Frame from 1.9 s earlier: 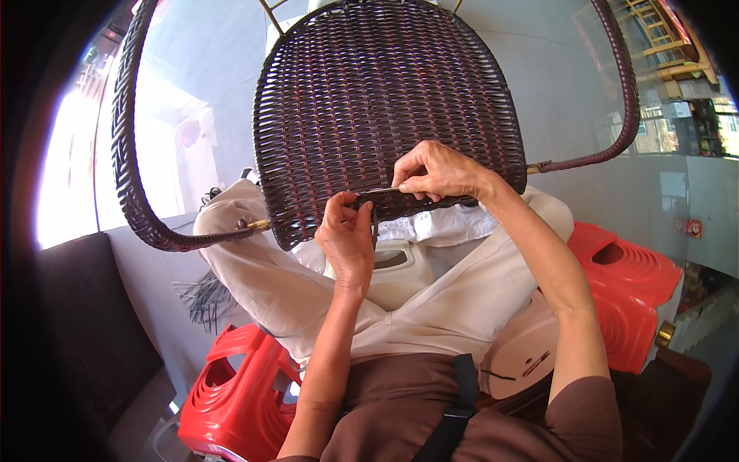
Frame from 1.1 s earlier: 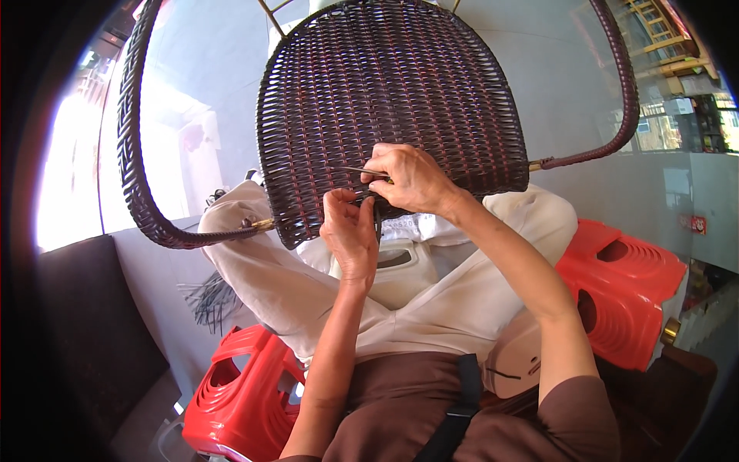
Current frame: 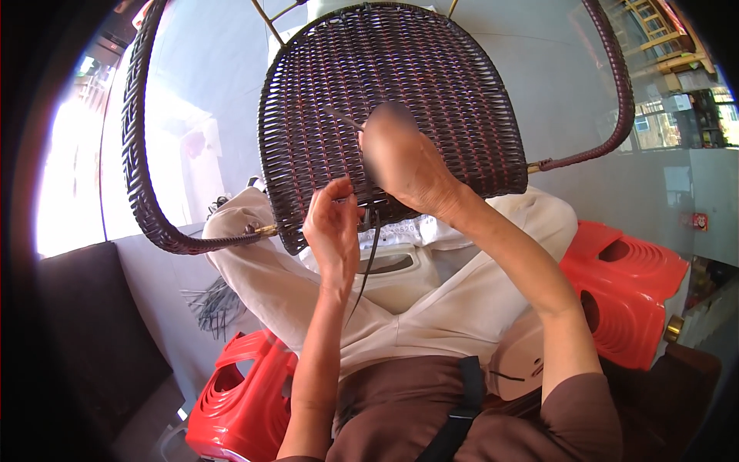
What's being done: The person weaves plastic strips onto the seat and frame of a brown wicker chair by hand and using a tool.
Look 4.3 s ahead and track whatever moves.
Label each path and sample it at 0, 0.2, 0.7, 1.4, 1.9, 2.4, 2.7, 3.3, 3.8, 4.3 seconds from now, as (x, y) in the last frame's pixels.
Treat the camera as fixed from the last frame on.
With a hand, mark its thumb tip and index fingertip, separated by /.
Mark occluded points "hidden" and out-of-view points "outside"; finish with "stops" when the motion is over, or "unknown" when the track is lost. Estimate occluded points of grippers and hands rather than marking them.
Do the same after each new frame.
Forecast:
screwdriver with yellow and black handle: (356, 125) (353, 59) (434, 157) outside (517, 101) (379, 166) (393, 168) (371, 160) (427, 172) (411, 216)
long dark plastic weaving strip: (373, 245) (364, 144) (355, 121) (366, 75) outside (352, 42) (396, 96) (355, 100) (365, 110) (359, 113)
left hand: (352, 197)/(349, 184) (365, 176)/(361, 170) (346, 45)/(349, 59) (357, 164)/(362, 149) (346, 67)/(357, 82) (334, 102)/(341, 91) (364, 216)/(356, 182) (365, 213)/(352, 185) (371, 191)/(364, 186) (372, 184)/(360, 187)
right hand: (365, 145)/(372, 139) (360, 85)/(371, 83) (386, 156)/(389, 144) unknown

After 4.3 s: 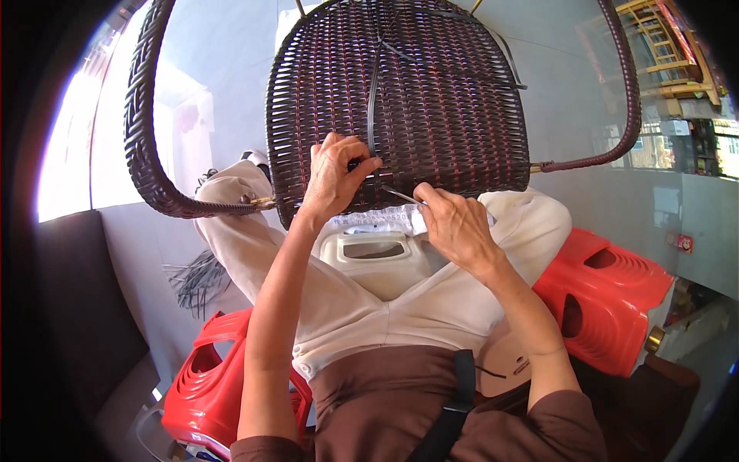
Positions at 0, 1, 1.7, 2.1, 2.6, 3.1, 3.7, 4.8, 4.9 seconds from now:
screwdriver with yellow and black handle: (413, 201) (407, 191) (410, 196) (411, 202) (404, 197) (402, 193) hidden (441, 91) (520, 54)
long dark plastic weaving strip: (373, 92) (375, 92) (382, 97) (384, 98) (382, 99) (382, 100) (377, 95) (387, 114) (416, 92)
left hand: (377, 165)/(365, 167) (381, 169)/(368, 171) (383, 164)/(372, 167) (370, 189)/(372, 171) (372, 174)/(372, 171) (374, 168)/(371, 170) (374, 166)/(369, 170) (374, 149)/(384, 160) (374, 158)/(385, 165)
right hand: (425, 206)/(425, 204) (423, 199)/(424, 198) (419, 203)/(418, 197) (414, 205)/(414, 199) (417, 204)/(415, 198) (419, 198)/(415, 194) (407, 206)/(408, 206) (409, 85)/(380, 84) (489, 41)/(435, 35)

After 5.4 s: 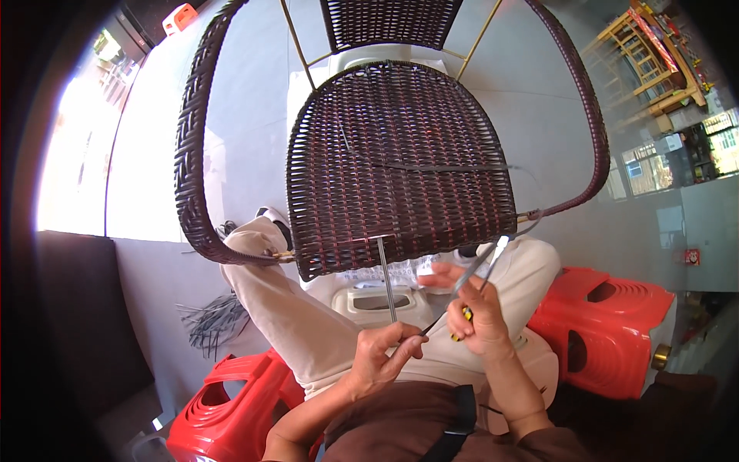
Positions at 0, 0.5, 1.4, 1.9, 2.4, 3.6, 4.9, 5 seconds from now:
screwdriver with yellow and black handle: (483, 284) (566, 286) (477, 279) (471, 270) (627, 248) (553, 239) hidden hidden
long dark plastic weaving strip: (448, 303) (475, 296) (409, 308) (427, 315) (486, 291) (456, 345) (363, 281) (364, 283)
left hand: (417, 335)/(418, 339) (393, 329)/(393, 328) (389, 323)/(389, 324) (401, 331)/(399, 334) (393, 318)/(392, 321) (451, 284)/(454, 264) (301, 187)/(324, 173) (308, 187)/(322, 174)
right hand: (469, 274)/(444, 271) (592, 240)/(577, 225) (441, 293)/(445, 265) (442, 269)/(443, 257) (653, 208)/(628, 199) (553, 219)/(518, 239) (376, 359)/(376, 376) (376, 357)/(375, 375)

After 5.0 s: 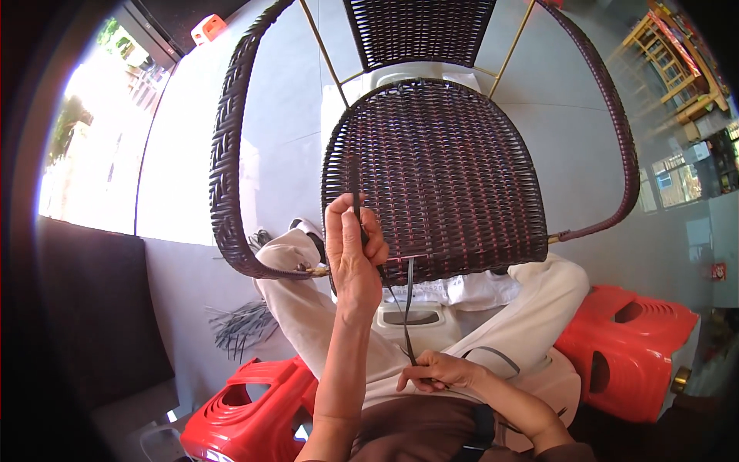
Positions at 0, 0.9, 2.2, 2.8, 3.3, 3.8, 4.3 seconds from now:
screwdriver with yellow and black handle: hidden (494, 341) (419, 253) (437, 251) (433, 254) (428, 256) (431, 263)
long dark plastic weaving strip: (396, 303) (382, 330) hidden (425, 370) (435, 366) (434, 364) (393, 342)
left hand: (345, 209)/(359, 196) (288, 221)/(305, 230) unknown
right hand: (403, 373)/(400, 390) (484, 355)/(470, 331) (437, 253)/(443, 258) (449, 247)/(453, 250) (434, 243)/(438, 245) (443, 274)/(440, 267) (438, 276)/(440, 271)

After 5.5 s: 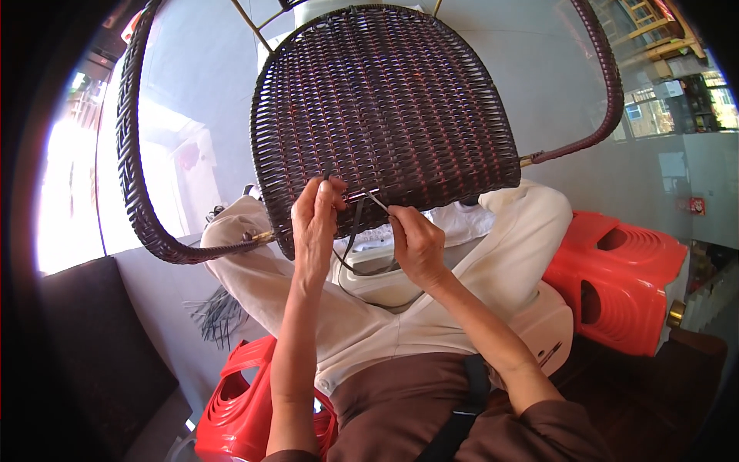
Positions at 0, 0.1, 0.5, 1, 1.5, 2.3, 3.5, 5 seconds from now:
screwdriver with yellow and black handle: (383, 206) (384, 208) (384, 207) (384, 209) (383, 207) (382, 208) hidden (397, 195)
long dark plastic weaving strip: (349, 266) (355, 273) (385, 284) (380, 271) (381, 274) (364, 201) (362, 205) (363, 207)
left hand: (331, 182)/(346, 188) (335, 195)/(355, 202) (339, 211)/(366, 220) (357, 208)/(373, 225) (359, 207)/(374, 224) (361, 203)/(375, 219) (363, 215)/(375, 227) (364, 215)/(374, 230)

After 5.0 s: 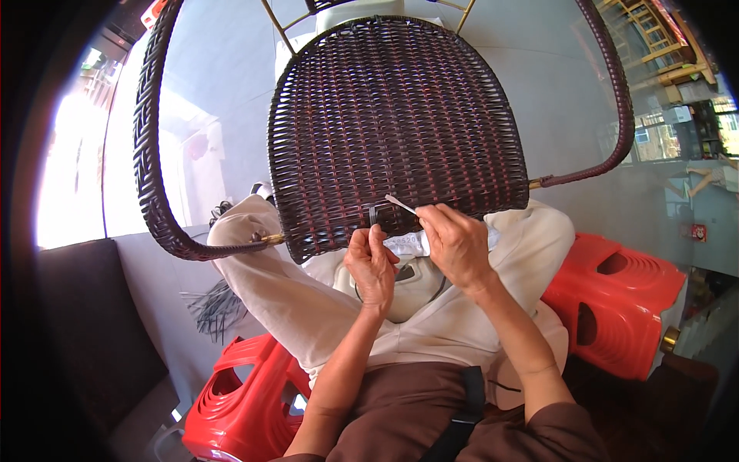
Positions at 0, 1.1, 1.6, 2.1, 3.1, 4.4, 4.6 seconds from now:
screwdriver with yellow and black handle: (410, 209) (395, 199) (448, 195) (402, 197) stops
left hand: (375, 225)/(383, 241) (377, 223)/(386, 239) (377, 223)/(386, 240) (376, 219)/(387, 237) (373, 213)/(378, 229) stops
right hand: (426, 222)/(424, 217) (420, 201)/(422, 203) (399, 214)/(403, 211) (413, 195)/(416, 191) stops

